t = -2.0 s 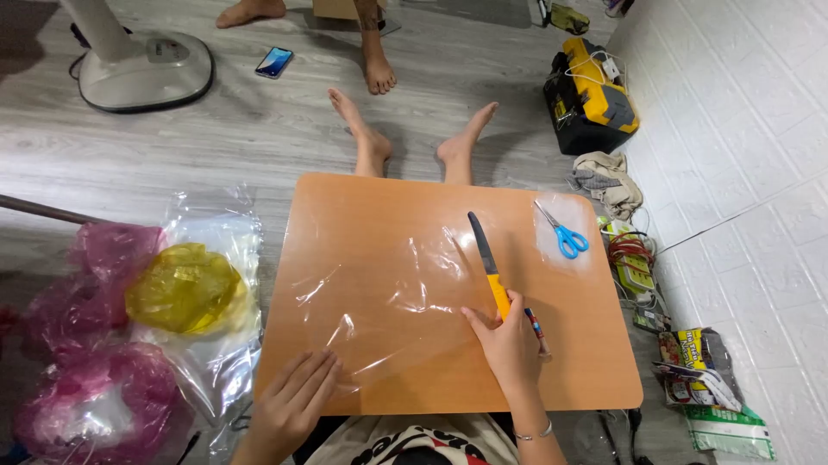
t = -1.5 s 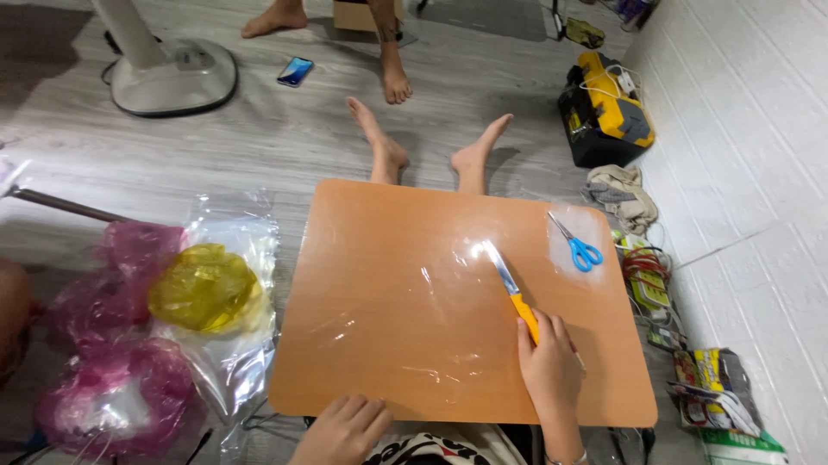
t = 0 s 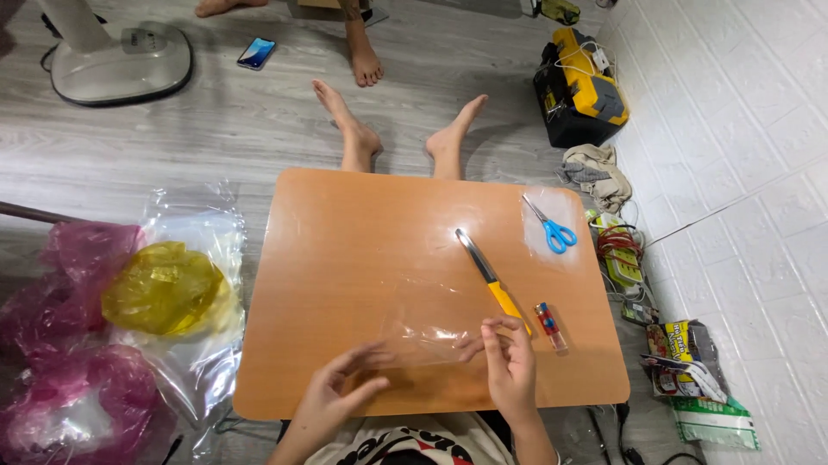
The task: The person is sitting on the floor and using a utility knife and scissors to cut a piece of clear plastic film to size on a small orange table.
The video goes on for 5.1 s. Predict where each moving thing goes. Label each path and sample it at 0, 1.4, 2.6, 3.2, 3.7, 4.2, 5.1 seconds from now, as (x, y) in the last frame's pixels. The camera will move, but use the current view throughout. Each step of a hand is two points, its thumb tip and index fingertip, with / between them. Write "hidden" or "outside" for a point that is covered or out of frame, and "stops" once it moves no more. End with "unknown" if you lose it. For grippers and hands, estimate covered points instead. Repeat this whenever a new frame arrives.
clear plastic film: (427, 329) (438, 327) (426, 364) (444, 359) (442, 352) (435, 305) (427, 304)
left hand: (384, 386)/(383, 344) (331, 306)/(373, 297) (396, 391)/(398, 365) (416, 394)/(377, 369) (332, 381)/(308, 316) (296, 325)/(324, 303) (376, 371)/(379, 355)
right hand: (485, 335)/(485, 324) (540, 339)/(513, 334) (516, 337)/(467, 358) (521, 373)/(480, 379) (553, 360)/(512, 357) (541, 337)/(509, 327) (513, 367)/(486, 345)

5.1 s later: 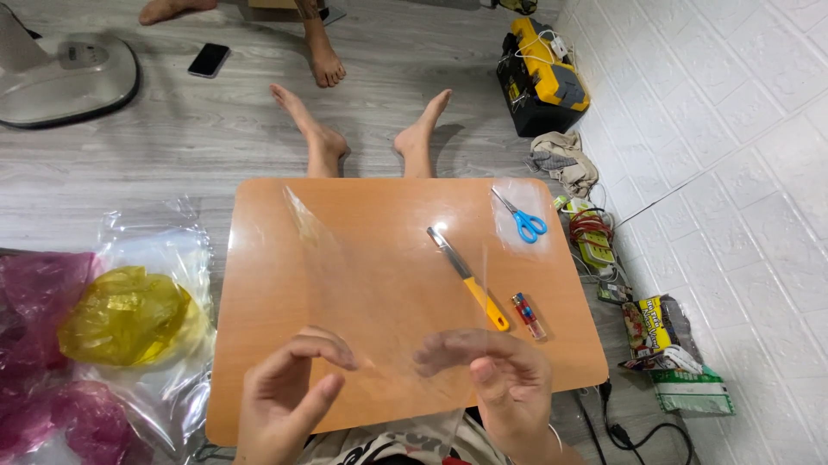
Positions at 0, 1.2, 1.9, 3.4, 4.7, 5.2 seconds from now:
clear plastic film: (388, 310) (377, 314) (369, 320) (408, 305) (396, 301) (396, 306)
left hand: (342, 383)/(343, 367) (435, 410)/(448, 382) (440, 392)/(440, 382) (422, 354)/(426, 344) (367, 321)/(363, 321) (356, 317)/(355, 299)
right hand: (476, 366)/(450, 346) (461, 369)/(451, 344) (458, 382)/(445, 357) (474, 312)/(471, 300) (447, 313)/(446, 302) (443, 314)/(439, 309)

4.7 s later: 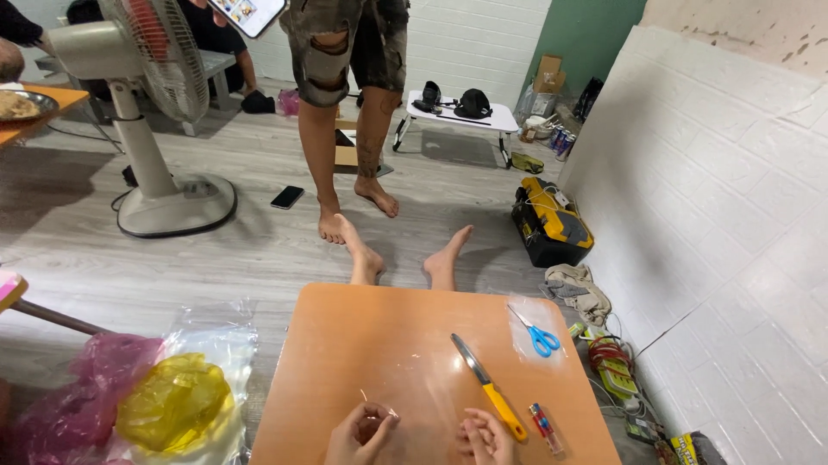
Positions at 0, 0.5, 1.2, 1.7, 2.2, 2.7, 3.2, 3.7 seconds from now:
clear plastic film: (420, 407) (420, 412) (420, 420) (421, 429) (446, 439) (429, 453) (418, 448) (429, 454)
left hand: (393, 423)/(389, 423) (382, 420)/(383, 401) (383, 425)/(383, 403) (385, 442)/(385, 418) outside/(440, 425) (388, 448)/(403, 397) (344, 453)/(352, 434) outside/(356, 437)
right hand: (469, 425)/(468, 414) (465, 425)/(461, 420) (466, 431)/(464, 422) (457, 443)/(462, 421) (484, 408)/(463, 345) (457, 430)/(458, 421) (489, 436)/(495, 428) (510, 437)/(508, 427)

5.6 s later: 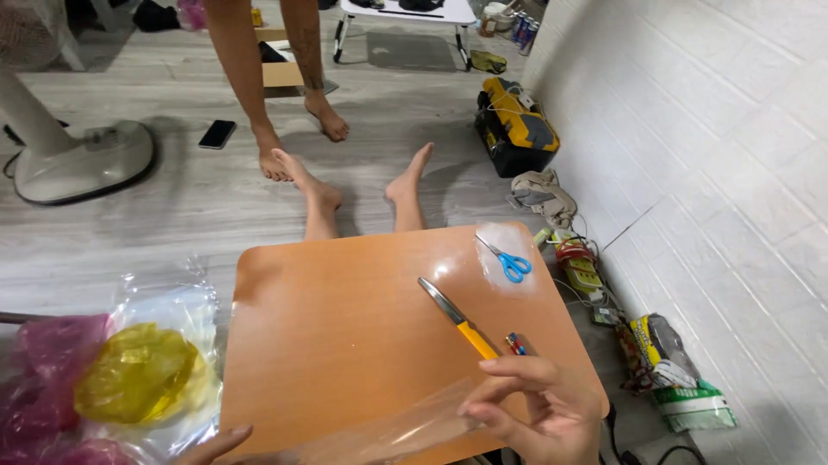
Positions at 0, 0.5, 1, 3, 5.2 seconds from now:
clear plastic film: (375, 433) (396, 446) (390, 450) (384, 442) (417, 420)
right hand: (476, 417)/(489, 367) (463, 433)/(489, 378) (485, 417)/(498, 362) (477, 412)/(489, 398) (459, 401)/(460, 396)

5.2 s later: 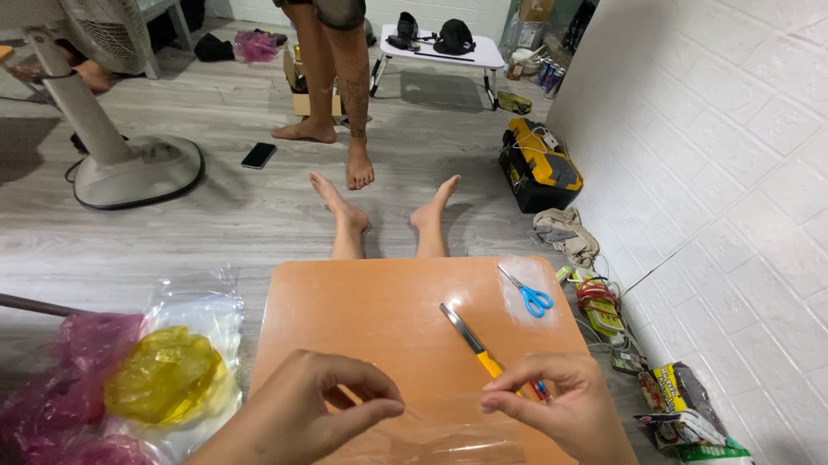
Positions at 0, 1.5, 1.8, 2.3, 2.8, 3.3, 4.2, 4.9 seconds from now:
clear plastic film: (440, 433) (381, 385) (370, 375) (369, 360) (371, 359) (361, 357) (364, 359) (372, 360)
left hand: (399, 422)/(398, 429) (366, 349)/(362, 353) (356, 335)/(356, 337) (352, 325)/(350, 329) (351, 321)/(349, 305) (383, 446)/(381, 400) (385, 444)/(378, 400) (378, 455)/(376, 407)
right hand: (479, 419)/(481, 415) (353, 410)/(373, 355) (354, 427)/(373, 371) (367, 453)/(383, 394) (370, 454)/(385, 390) (383, 449)/(381, 391) (394, 438)/(386, 390) (433, 414)/(437, 370)

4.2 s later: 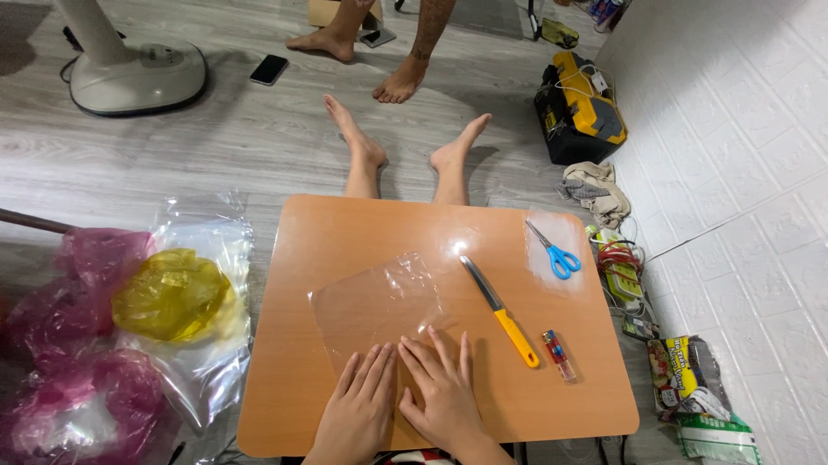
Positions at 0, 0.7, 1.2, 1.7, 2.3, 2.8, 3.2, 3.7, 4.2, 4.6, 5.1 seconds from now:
left hand: (394, 398)/(391, 354) (386, 407)/(388, 361) (400, 434)/(383, 370) (350, 433)/(369, 383) (353, 448)/(365, 384) (354, 433)/(369, 380) (351, 431)/(369, 380) stops
right hand: (405, 394)/(400, 346) (446, 373)/(455, 330) (451, 371)/(456, 331) (447, 366)/(456, 332) (343, 447)/(367, 371) (374, 427)/(404, 355) (403, 406)/(435, 343) (479, 362)/(481, 347) (356, 432)/(373, 366) (400, 402)/(426, 341) (426, 381)/(454, 328)

